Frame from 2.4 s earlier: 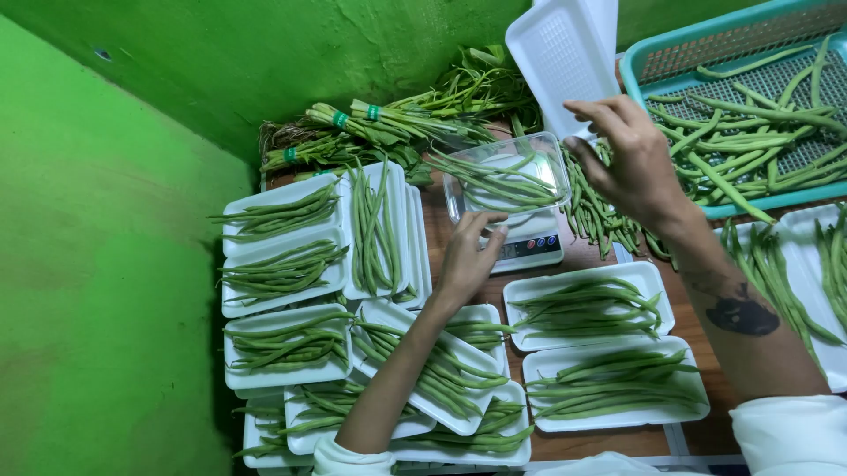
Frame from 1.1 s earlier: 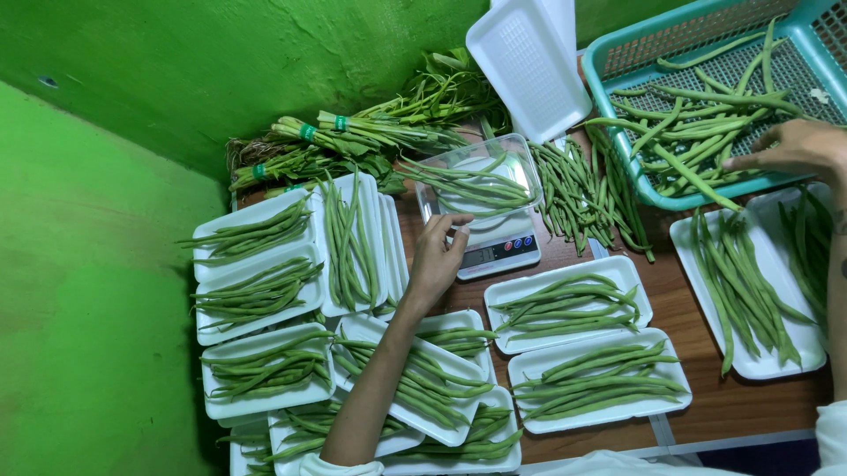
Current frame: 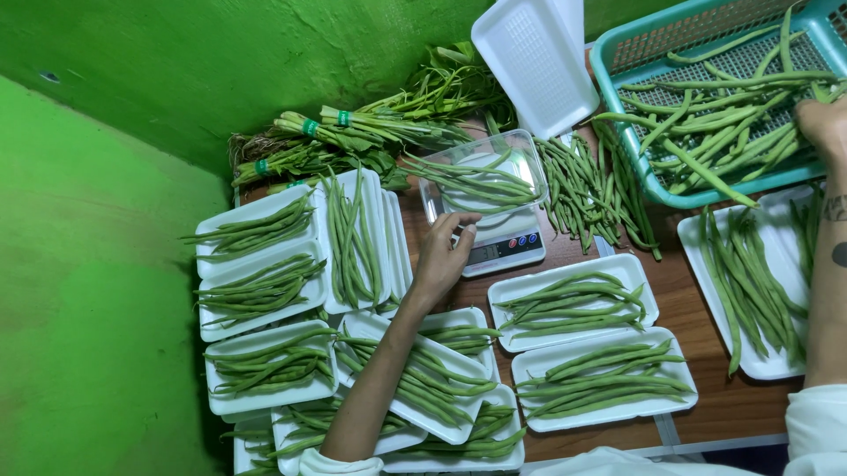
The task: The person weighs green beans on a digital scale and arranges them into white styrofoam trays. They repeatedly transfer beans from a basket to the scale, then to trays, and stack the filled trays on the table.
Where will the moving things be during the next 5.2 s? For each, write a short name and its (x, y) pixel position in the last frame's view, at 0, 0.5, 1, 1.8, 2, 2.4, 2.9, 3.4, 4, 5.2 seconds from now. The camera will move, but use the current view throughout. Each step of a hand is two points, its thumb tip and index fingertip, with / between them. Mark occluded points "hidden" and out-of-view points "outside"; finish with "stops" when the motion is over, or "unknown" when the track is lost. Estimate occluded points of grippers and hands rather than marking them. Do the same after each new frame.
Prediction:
handful of green beans: (768, 116) (770, 114) (773, 111) (751, 133) (758, 135) (737, 135) (716, 127) stops
single green bean: hidden hidden hidden hidden hidden hidden hidden hidden (621, 204) (483, 231)
single green bean: hidden hidden hidden hidden hidden hidden hidden hidden (647, 207) (498, 148)
left hand: (471, 227)/(481, 217) (474, 232)/(482, 220) (476, 229)/(487, 220) (480, 230)/(491, 221) (479, 229)/(491, 218) (484, 230)/(495, 221) (485, 230)/(496, 222) (485, 232)/(497, 222) (584, 247)/(574, 196) (488, 238)/(495, 218)

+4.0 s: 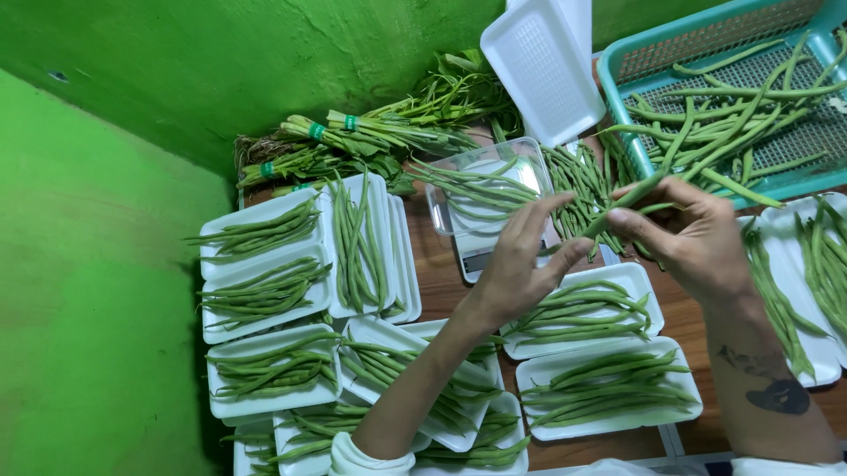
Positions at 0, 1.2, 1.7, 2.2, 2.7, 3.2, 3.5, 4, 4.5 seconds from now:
single green bean: (622, 205) (484, 231) (488, 246) (491, 275) (550, 265) (534, 157) (498, 154) (498, 154) (482, 158)
single green bean: (648, 209) (502, 150) (481, 175) (481, 175) (481, 175) (481, 175) hidden hidden hidden
left hand: (585, 248)/(575, 197) (489, 238)/(497, 220) (499, 252)/(506, 240) (480, 253)/(490, 243) (531, 283)/(536, 280) (472, 268)/(470, 246) (481, 272)/(481, 253) (486, 272)/(488, 255) (480, 268)/(487, 251)
right hand: (611, 221)/(612, 199) (523, 168)/(525, 135) (519, 281)/(510, 264) (514, 307)/(501, 305) (575, 262)/(567, 248) (587, 177)/(586, 163) (590, 197)/(586, 180) (614, 150)/(605, 141) (518, 176)/(511, 167)

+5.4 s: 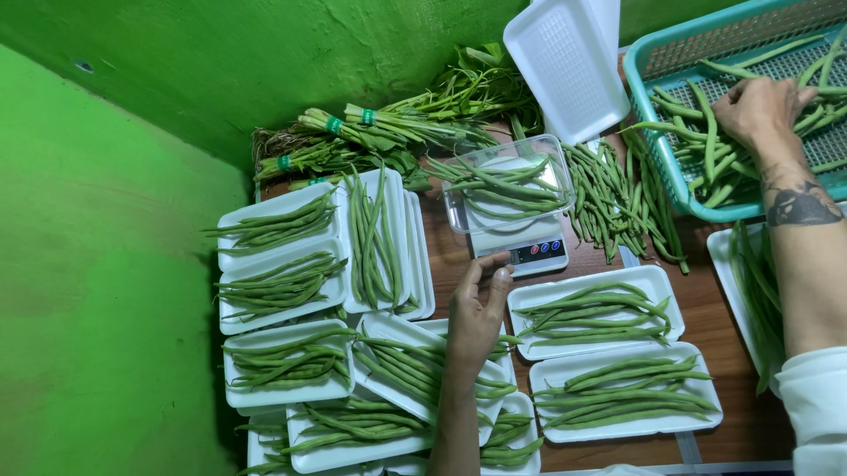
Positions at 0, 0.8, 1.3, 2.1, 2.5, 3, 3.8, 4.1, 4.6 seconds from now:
single green bean: (768, 106) (731, 131) (532, 237) (566, 265) (519, 171) (496, 177) hidden hidden hidden
single green bean: hidden hidden hidden hidden hidden hidden (508, 179) (721, 77) (711, 113)
left hand: (505, 273)/(509, 257) (541, 285)/(554, 272) (532, 259)/(539, 254) (551, 275)/(570, 259) (459, 265)/(439, 239) (456, 268)/(442, 243) stops
right hand: (716, 106)/(727, 114) (831, 134)/(797, 134) (590, 328)/(587, 320) (570, 306)/(576, 251) (562, 204)/(555, 183) (658, 143)/(653, 131) (539, 206)/(530, 204) (736, 118)/(750, 102) (694, 146)/(693, 148)

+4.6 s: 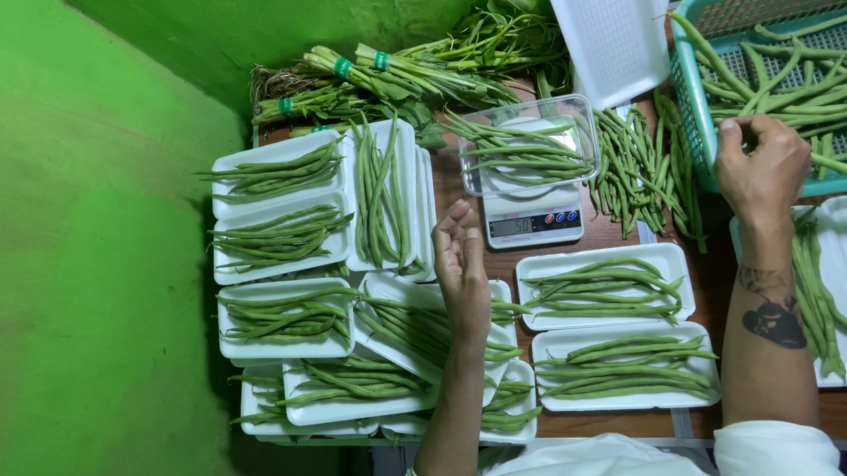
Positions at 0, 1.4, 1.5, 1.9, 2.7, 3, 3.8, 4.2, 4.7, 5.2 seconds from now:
white styrofoam tray: (609, 36) outside (574, 31) (469, 219) (468, 225) (507, 221) (539, 232) (544, 232) (555, 234) (555, 240)
bunch of green beans: (524, 149) (524, 149) (524, 149) (514, 146) (503, 138) (527, 94) (539, 216) (543, 224) (571, 212) (558, 226)
left hand: (471, 232)/(465, 207) (478, 230)/(473, 206) (482, 232)/(471, 206) (463, 229)/(420, 209) (453, 229)/(405, 222) (499, 251)/(460, 246) (549, 254)/(513, 211) (543, 255)/(523, 221) (541, 250)/(519, 217) (543, 257)/(521, 222)
right hand: (732, 122)/(729, 125) (635, 17)/outside (641, 41)/(631, 20) (516, 158)/(513, 130) (520, 159)/(515, 143) (551, 141)/(554, 115) (552, 270)/(559, 222) (566, 269)/(566, 230) (579, 260)/(583, 226) (566, 262)/(568, 232)

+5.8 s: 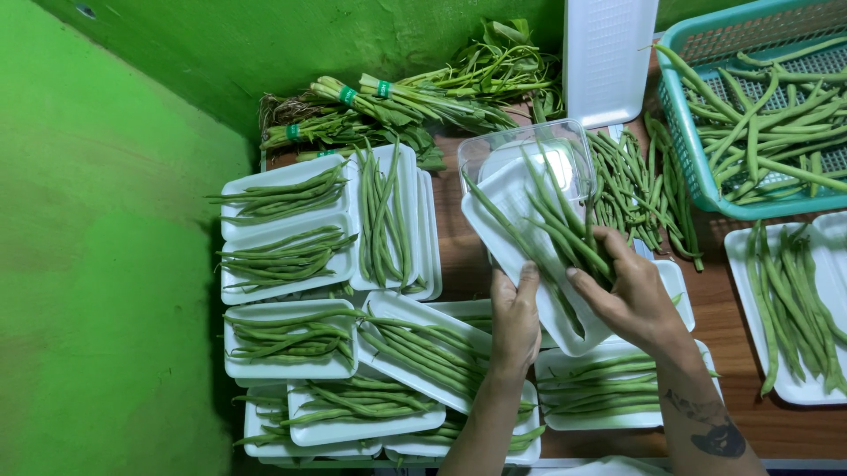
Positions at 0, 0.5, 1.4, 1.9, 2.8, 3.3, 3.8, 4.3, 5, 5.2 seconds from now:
bunch of green beans: (562, 235) (556, 238) (595, 222) (581, 225) (551, 245) (548, 244) (545, 244) (541, 243) (550, 251) (553, 255)
left hand: (539, 268)/(513, 238) (542, 268)/(520, 234) (529, 263)/(532, 248) (532, 263)/(529, 240) (526, 260)/(508, 241) (540, 261)/(517, 236) (542, 265)/(524, 236) (539, 263)/(528, 234) (540, 265)/(520, 241) (561, 269)/(529, 235)
right hand: (571, 280)/(570, 238) (576, 278)/(572, 240) (593, 257)/(624, 215) (595, 255)/(610, 228) (553, 268)/(557, 243) (554, 277)/(552, 249) (561, 258)/(566, 228) (557, 297)/(558, 251) (569, 275)/(575, 272) (577, 263)/(576, 256)

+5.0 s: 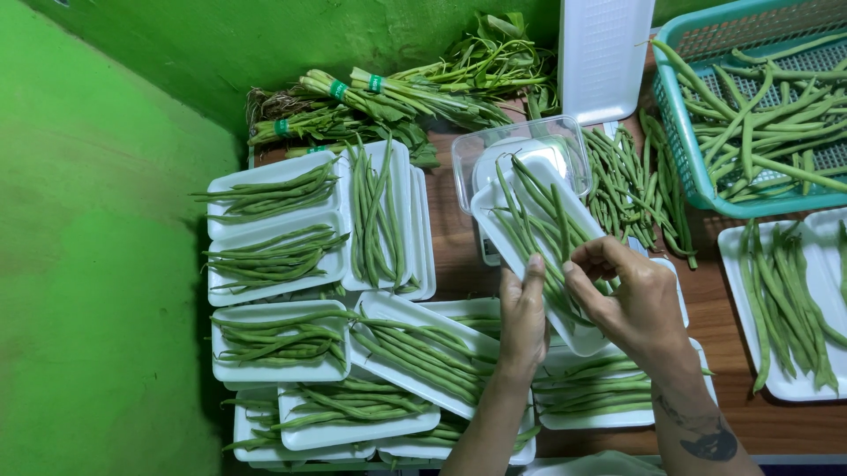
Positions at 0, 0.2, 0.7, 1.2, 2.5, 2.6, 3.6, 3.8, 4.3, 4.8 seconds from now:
white styrofoam tray: (549, 254) (553, 258) (550, 258) (523, 245) (635, 237) (664, 244) (566, 346) stops
bunch of green beans: (548, 245) (552, 248) (550, 250) (519, 241) (633, 235) (660, 240) (565, 341) stops
single green bean: (692, 75) (692, 75) (692, 75) (692, 75) (692, 75) (692, 75) (692, 75) (692, 75) (754, 49) (781, 75)
left hand: (536, 259)/(516, 235) (558, 263)/(525, 229) (548, 262)/(532, 236) (510, 257)/(506, 249) (486, 251)/(482, 220) (472, 253)/(466, 221) (479, 251)/(475, 225) (485, 252)/(483, 227) (489, 253)/(491, 231) (495, 255)/(499, 232)
right hand: (566, 269)/(571, 266) (573, 257)/(572, 250) (582, 258)/(585, 240) (594, 291)/(591, 270) (682, 246)/(679, 225) (716, 257)/(718, 239) (692, 212)/(691, 198) (748, 146)/(746, 109) (729, 89)/(743, 82) (809, 122)/(811, 100)

